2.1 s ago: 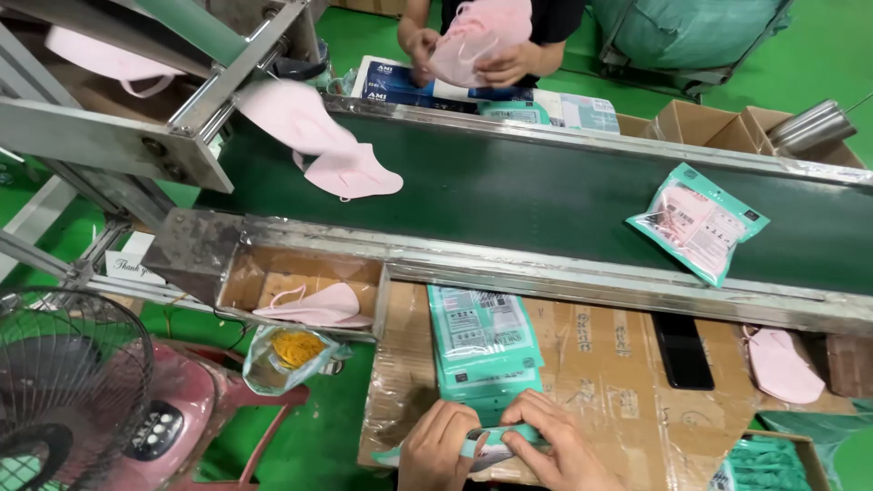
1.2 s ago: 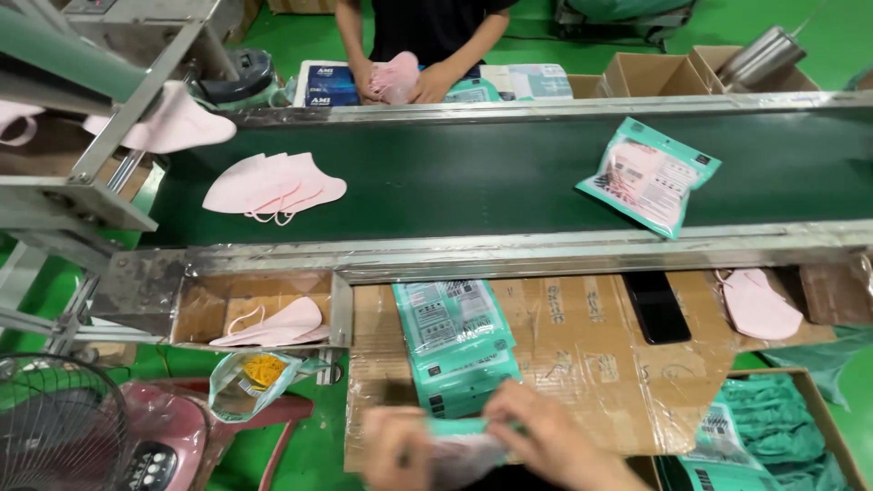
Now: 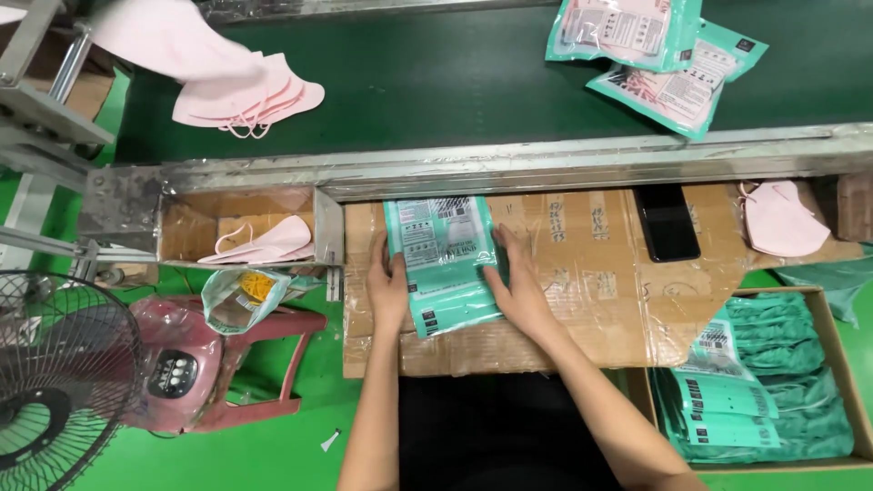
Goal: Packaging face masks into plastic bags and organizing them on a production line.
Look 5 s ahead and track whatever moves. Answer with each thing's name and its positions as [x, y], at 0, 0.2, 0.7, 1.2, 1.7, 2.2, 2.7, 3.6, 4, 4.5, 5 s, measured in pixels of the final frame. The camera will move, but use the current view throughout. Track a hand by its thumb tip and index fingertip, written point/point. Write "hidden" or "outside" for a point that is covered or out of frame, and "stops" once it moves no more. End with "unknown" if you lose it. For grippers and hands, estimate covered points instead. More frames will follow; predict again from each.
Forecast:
stack of pink masks: [248, 95] [248, 95] [248, 95] [248, 95] [248, 95] [248, 95] [381, 63] [584, 284] [592, 281] [595, 271] [500, 279]
left hand: [400, 254]/[386, 230] [397, 261]/[390, 239] [417, 270]/[397, 244] [420, 276]/[398, 252] [420, 269]/[394, 250] [422, 271]/[394, 247] [434, 95]/[418, 43] [583, 325]/[546, 233] [582, 308]/[562, 252] [512, 292]/[517, 271] [461, 267]/[466, 258]
right hand: [486, 269]/[502, 225] [482, 270]/[497, 225] [499, 258]/[512, 227] [514, 236]/[510, 216] [503, 238]/[502, 214] [495, 250]/[503, 216] [545, 236]/[539, 215] [569, 308]/[617, 231] [573, 313]/[631, 231] [623, 272]/[619, 250] [514, 259]/[512, 245]

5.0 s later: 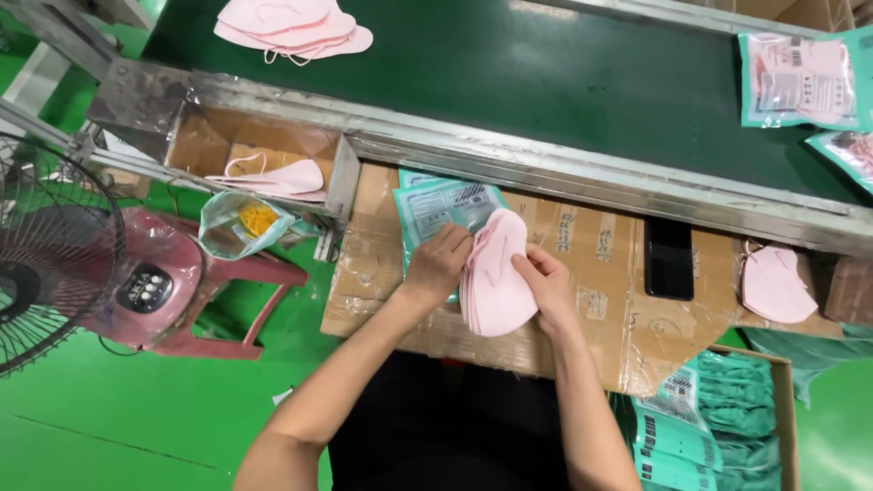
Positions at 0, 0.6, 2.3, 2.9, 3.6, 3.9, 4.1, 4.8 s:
teal bag of pink masks: [445, 215] [476, 222] [528, 308] [522, 323] [475, 271] [628, 198] [714, 124] [714, 124]
left hand: [463, 251]/[470, 243] [465, 259]/[457, 243] [477, 329]/[466, 323] [499, 353]/[493, 331] [404, 233]/[409, 239] [485, 187]/[473, 166] [411, 111]/[386, 63] [351, 46]/outside
right hand: [516, 257]/[517, 243] [525, 260]/[533, 252] [572, 283]/[580, 283] [528, 317]/[530, 304] [597, 306]/[601, 272] [631, 237]/[643, 203] [658, 215]/[636, 203] [577, 278]/[576, 261]

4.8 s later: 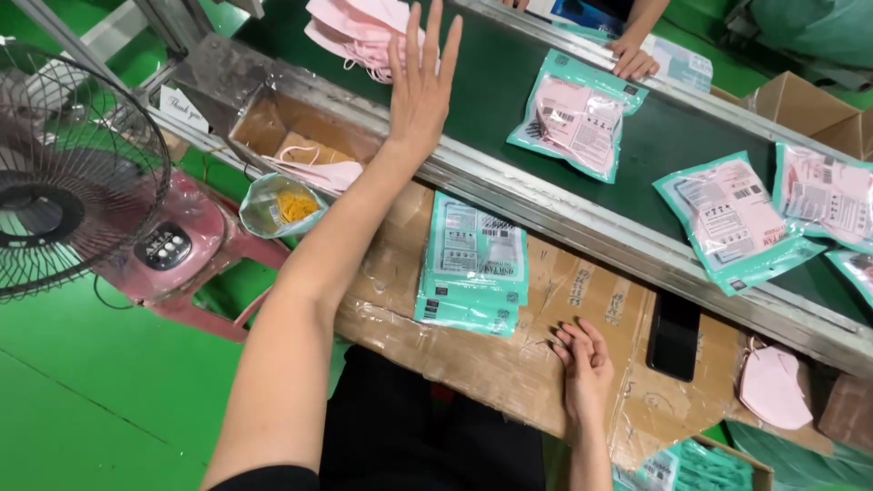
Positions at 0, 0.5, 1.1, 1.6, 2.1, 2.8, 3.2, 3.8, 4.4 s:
stack of pink masks: [362, 30] [367, 33] [551, 226] [585, 364] [581, 374] [589, 375] [540, 320] stops
left hand: [423, 76]/[449, 23] [408, 75]/outside [555, 265]/[577, 250] [559, 394]/[573, 316] [565, 399]/[573, 321] [565, 395]/[573, 335] [511, 310]/[544, 307] [503, 311]/[534, 310] [505, 311]/[533, 308]
right hand: [580, 339]/[580, 321] [583, 341]/[580, 323] [597, 330]/[659, 299] [564, 391]/[606, 356] [564, 394]/[631, 351] [568, 391]/[649, 351] [669, 376]/[682, 348] [609, 344]/[612, 328] [600, 342]/[598, 335]

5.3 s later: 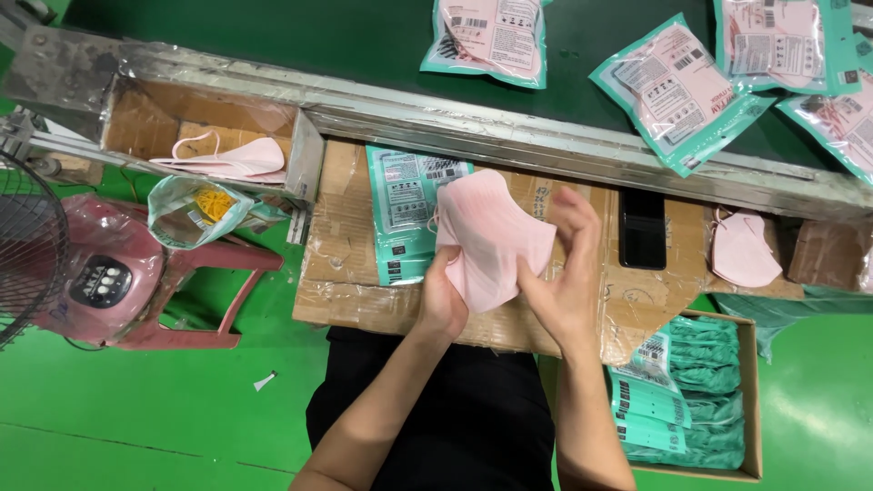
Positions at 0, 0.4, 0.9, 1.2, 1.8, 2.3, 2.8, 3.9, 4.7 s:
stack of pink masks: [491, 239] [569, 190] [543, 230] [541, 237] [543, 242] [555, 281] [577, 269] [506, 257] hidden
small bunch of pink masks: hidden [459, 242] [188, 151] [223, 135] [223, 158] stops
teal bag of pink masks: hidden hidden hidden hidden hidden hidden [431, 197] [487, 190] [483, 208]
left hand: [454, 246]/[475, 228] [432, 241]/[439, 223] [164, 139]/[172, 128] [170, 154]/[184, 119] [444, 283]/[407, 202] [538, 305]/[528, 231] [464, 251]/[468, 241] [469, 251]/[450, 224] [522, 328]/[522, 311]
right hand: [522, 255]/[541, 223] [587, 224]/[641, 195] [562, 254]/[605, 224] [558, 263]/[599, 231] [560, 272]/[597, 246] [527, 304]/[596, 242] [597, 271]/[606, 250] [525, 240]/[532, 235] [529, 250]/[516, 243]

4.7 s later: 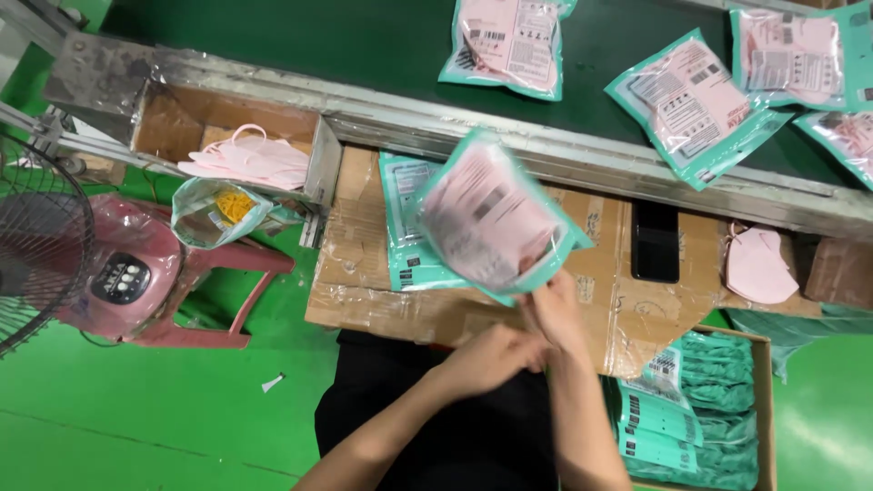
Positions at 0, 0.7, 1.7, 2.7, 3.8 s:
teal bag of pink masks: [494, 218] [502, 293] [498, 302] [402, 264] hidden
left hand: [529, 339]/[530, 322] [459, 267]/[458, 256] [471, 314]/[463, 308] [347, 237]/[351, 241] [511, 332]/[513, 331]
right hand: [538, 260]/[526, 254] [570, 273]/[570, 265] [501, 318]/[508, 309] [583, 302]/[581, 299] [626, 254]/[685, 240]

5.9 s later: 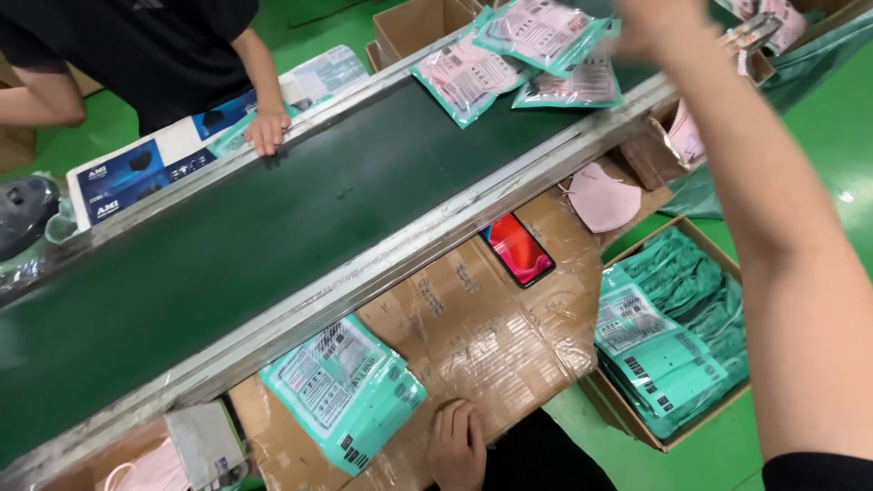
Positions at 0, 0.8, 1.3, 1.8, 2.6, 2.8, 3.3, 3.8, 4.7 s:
teal bag of pink masks: [467, 75] [429, 87] [485, 79] hidden hidden hidden hidden hidden hidden
stack of empty teal bags: [344, 391] [344, 391] [344, 391] [344, 391] [345, 375] [344, 375] [352, 372] [362, 373] [371, 367]
teal bag of pink masks: [543, 34] [487, 21] hidden hidden hidden hidden hidden hidden hidden
left hand: [472, 413]/[471, 404] [472, 408]/[471, 399] [468, 405]/[466, 396] [465, 399]/[463, 389] [311, 389]/[287, 375] [300, 386]/[279, 370] [330, 399]/[300, 386] [309, 362]/[271, 354] [317, 403]/[299, 389]
right hand: [584, 75]/[597, 22] [500, 65]/[493, 60] [521, 45]/[521, 45] unknown

